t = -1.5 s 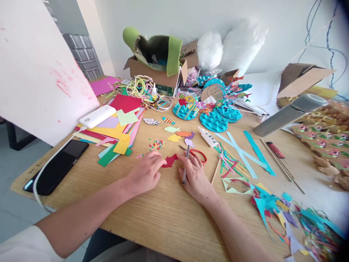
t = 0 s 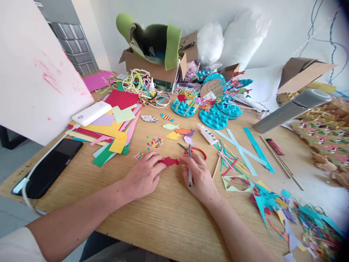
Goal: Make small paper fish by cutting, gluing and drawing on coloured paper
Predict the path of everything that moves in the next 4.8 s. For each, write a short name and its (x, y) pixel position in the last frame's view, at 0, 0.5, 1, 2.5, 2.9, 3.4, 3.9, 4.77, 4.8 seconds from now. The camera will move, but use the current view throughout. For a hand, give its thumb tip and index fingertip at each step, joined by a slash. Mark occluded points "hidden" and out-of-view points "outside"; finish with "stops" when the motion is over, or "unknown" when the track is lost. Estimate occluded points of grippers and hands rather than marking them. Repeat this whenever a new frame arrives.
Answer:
left hand: (155, 172)/(167, 168) (155, 171)/(167, 168) (159, 177)/(173, 167) stops
right hand: (187, 168)/(178, 161) (189, 165)/(181, 158) (186, 166)/(178, 158) (181, 161)/(188, 166) (180, 162)/(187, 166) (180, 162)/(187, 166) stops

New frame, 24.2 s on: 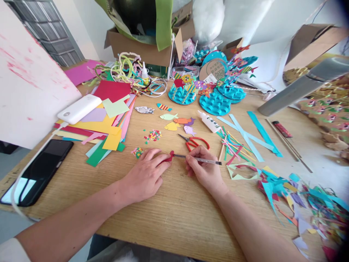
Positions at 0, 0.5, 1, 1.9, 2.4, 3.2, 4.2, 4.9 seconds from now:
grey pen with black tip: (197, 159) (199, 158) (197, 159) (200, 158) (206, 157) (196, 166) (202, 152) (199, 153)
left hand: (158, 173)/(173, 164) (158, 173)/(173, 164) (158, 173)/(174, 164) (158, 173)/(173, 164) (164, 175)/(173, 168) (158, 166)/(167, 164) (168, 177)/(178, 166) (171, 182)/(180, 169)
right hand: (183, 155)/(191, 159) (185, 155)/(192, 158) (183, 156)/(190, 160) (186, 156)/(192, 158) (194, 150)/(194, 147) (187, 160)/(180, 157) (193, 149)/(188, 153) (186, 152)/(191, 154)

